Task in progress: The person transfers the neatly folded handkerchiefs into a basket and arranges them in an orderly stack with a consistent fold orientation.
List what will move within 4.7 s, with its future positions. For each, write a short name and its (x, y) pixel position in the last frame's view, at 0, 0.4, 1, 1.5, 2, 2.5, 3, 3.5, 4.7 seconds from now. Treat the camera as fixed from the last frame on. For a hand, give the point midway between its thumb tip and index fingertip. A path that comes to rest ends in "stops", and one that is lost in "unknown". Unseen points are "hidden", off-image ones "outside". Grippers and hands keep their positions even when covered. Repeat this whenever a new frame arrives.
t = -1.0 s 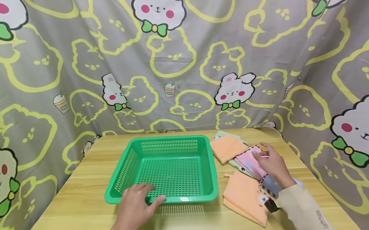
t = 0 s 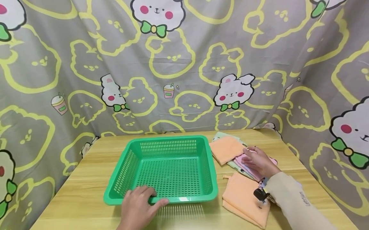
folded orange handkerchief: (227, 149) (227, 149) (227, 149) (227, 149) (227, 149) (227, 149) (226, 148) (226, 148) (228, 142)
right hand: (247, 149) (242, 151) (237, 152) (235, 151) (234, 149) (233, 148) (232, 148) (233, 149) (237, 141)

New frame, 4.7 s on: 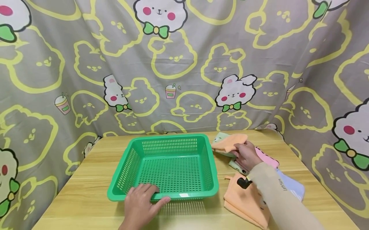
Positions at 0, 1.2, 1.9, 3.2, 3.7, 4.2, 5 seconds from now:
folded orange handkerchief: (229, 142) (232, 139) (233, 135) (232, 126) (230, 125) (227, 124) (218, 126)
right hand: (238, 142) (237, 137) (239, 132) (240, 122) (238, 121) (234, 121) (225, 122)

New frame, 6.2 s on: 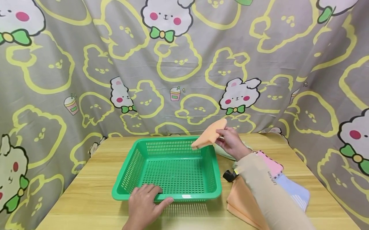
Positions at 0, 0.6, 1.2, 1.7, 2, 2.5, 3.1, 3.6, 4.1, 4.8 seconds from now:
folded orange handkerchief: (210, 135) (205, 137) (201, 139) (197, 142) (195, 144) (195, 146) (192, 150) (188, 153) (183, 157) (179, 160)
right hand: (217, 129) (212, 132) (207, 132) (203, 134) (201, 135) (199, 137) (195, 140) (190, 143) (186, 145) (183, 152)

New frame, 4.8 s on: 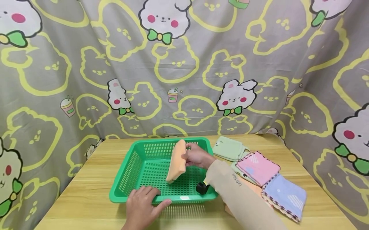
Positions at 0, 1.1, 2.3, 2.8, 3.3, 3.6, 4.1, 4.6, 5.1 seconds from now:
folded orange handkerchief: (177, 162) (179, 169) (183, 171) stops
right hand: (181, 153) (185, 161) (191, 156) (192, 153) (194, 150) (200, 146) (210, 142) (220, 143) (227, 143)

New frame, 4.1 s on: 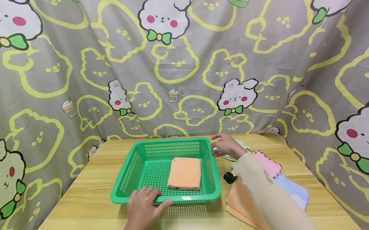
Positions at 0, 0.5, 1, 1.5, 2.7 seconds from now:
right hand: (211, 142) (221, 143) (228, 143) (239, 146) (264, 160)

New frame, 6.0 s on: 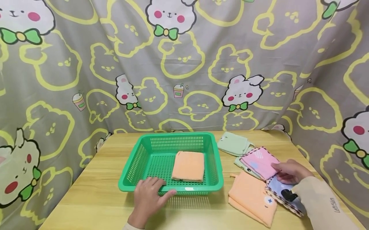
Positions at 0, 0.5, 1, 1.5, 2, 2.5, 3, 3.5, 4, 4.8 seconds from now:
pink handkerchief with checkered trim: (261, 163) (261, 163) (262, 162) (261, 162) (260, 162) (261, 159) (261, 156) (262, 153) (264, 151) (262, 148)
right hand: (277, 170) (276, 171) (277, 167) (277, 165) (271, 163) (273, 160) (273, 155) (272, 151) (272, 148) (269, 144)

